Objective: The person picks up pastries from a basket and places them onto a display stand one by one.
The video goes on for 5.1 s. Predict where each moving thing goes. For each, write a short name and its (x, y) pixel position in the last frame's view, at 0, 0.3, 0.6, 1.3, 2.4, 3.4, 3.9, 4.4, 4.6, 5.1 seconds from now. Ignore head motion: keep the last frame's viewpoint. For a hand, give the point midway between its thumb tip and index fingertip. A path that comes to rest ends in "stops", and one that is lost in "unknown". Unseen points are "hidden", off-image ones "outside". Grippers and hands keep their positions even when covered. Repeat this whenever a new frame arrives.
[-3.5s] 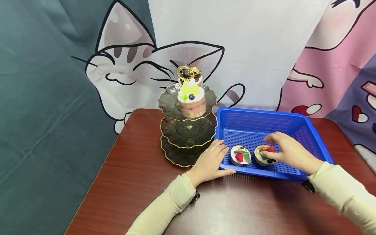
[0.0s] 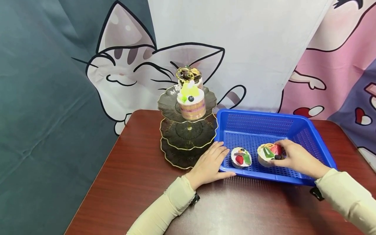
fruit tart with kiwi and berries: (269, 155) (271, 155) (270, 153) (261, 145) (242, 138) (226, 134) (214, 133) (204, 133) (200, 133) (193, 134)
right hand: (272, 155) (274, 156) (274, 154) (265, 146) (246, 139) (229, 135) (218, 133) (207, 132) (204, 132) (194, 135)

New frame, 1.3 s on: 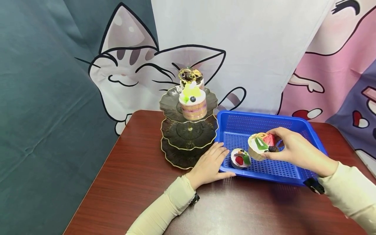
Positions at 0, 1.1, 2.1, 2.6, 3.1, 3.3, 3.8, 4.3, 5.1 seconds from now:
fruit tart with kiwi and berries: (261, 146) (243, 138) (226, 134) (215, 133) (205, 133) (201, 133) (194, 134) (190, 133) (189, 133)
right hand: (265, 147) (246, 139) (229, 136) (218, 133) (208, 132) (205, 133) (195, 135) (191, 132) (189, 127)

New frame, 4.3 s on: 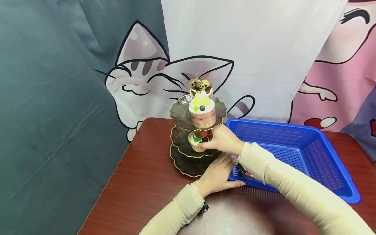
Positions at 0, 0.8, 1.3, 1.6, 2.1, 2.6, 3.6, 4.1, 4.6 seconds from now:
right hand: (200, 139) (197, 134) (199, 135) (199, 135) (202, 135) (211, 138) (224, 139) (229, 143) (234, 145)

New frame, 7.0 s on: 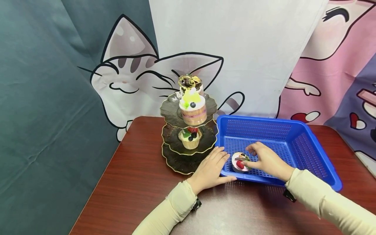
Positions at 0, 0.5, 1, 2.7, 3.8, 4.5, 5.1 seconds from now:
cream tart with red berry and leaf: (241, 163) (241, 163) (241, 163) (242, 162) (245, 158) stops

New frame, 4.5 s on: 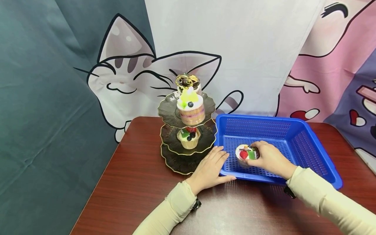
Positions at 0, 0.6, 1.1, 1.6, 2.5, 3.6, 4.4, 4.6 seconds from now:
cream tart with red berry and leaf: (246, 155) (245, 155) (243, 152) (239, 145) (227, 133) (211, 126) (206, 126) (206, 126)
right hand: (248, 155) (248, 154) (247, 150) (242, 144) (230, 132) (214, 123) (207, 127) (207, 127)

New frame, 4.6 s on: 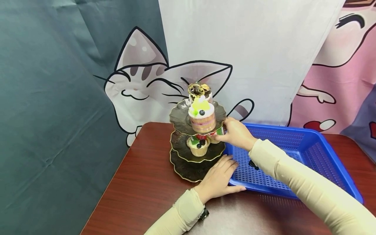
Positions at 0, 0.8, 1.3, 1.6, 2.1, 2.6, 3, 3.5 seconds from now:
right hand: (217, 134) (216, 133) (218, 134) (218, 136) (218, 136) (219, 132) (221, 129) (229, 127)

